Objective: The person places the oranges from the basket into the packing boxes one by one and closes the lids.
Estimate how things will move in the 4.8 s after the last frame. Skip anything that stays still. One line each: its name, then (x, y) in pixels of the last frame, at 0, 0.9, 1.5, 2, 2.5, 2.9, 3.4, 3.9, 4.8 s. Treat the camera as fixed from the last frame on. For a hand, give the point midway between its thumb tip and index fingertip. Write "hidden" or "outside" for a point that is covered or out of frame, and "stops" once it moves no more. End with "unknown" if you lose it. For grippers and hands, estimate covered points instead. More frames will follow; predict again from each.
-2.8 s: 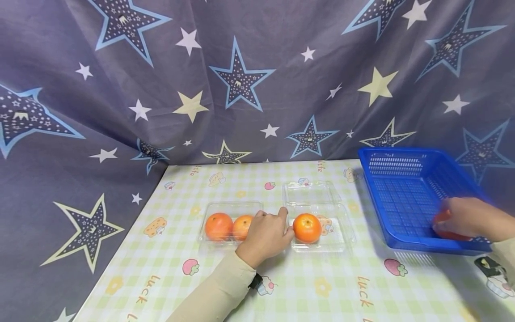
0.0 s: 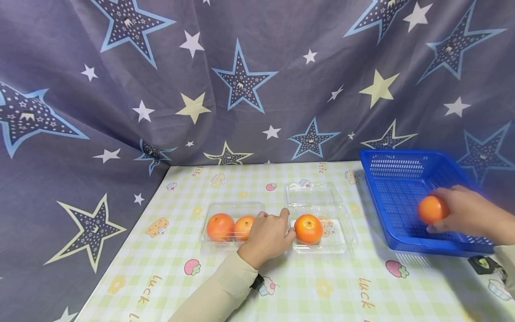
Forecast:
orange: (433, 210) (408, 203) (397, 196) (374, 198) (357, 202) (348, 206) (337, 213) (334, 217) (330, 223)
right hand: (419, 214) (387, 202) (378, 191) (355, 192) (340, 203) (336, 208) (326, 217) (323, 221) (320, 224)

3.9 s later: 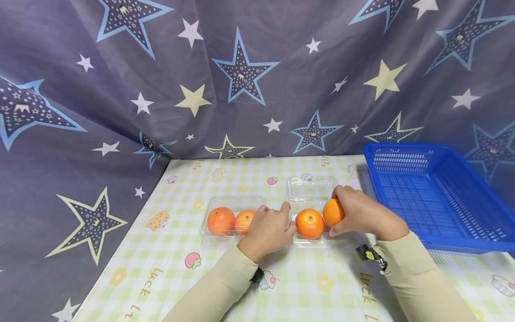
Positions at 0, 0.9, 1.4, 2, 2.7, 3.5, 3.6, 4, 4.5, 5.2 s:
left hand: (282, 218) (280, 217) (280, 217) (281, 213) (286, 195) (285, 193) (285, 193) (284, 192) (281, 191) (281, 200)
right hand: (324, 217) (322, 219) (321, 220) (318, 216) (332, 191) (338, 187) (340, 186) (342, 185) (346, 188) (346, 192)

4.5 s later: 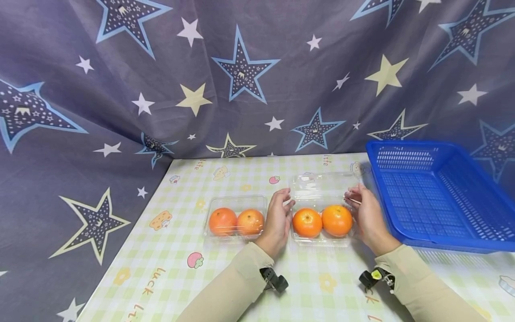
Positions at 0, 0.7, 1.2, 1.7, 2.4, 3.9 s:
left hand: (283, 190) (283, 199) (283, 214) (289, 229) (293, 234) (294, 237)
right hand: (348, 187) (348, 191) (350, 209) (349, 232) stops

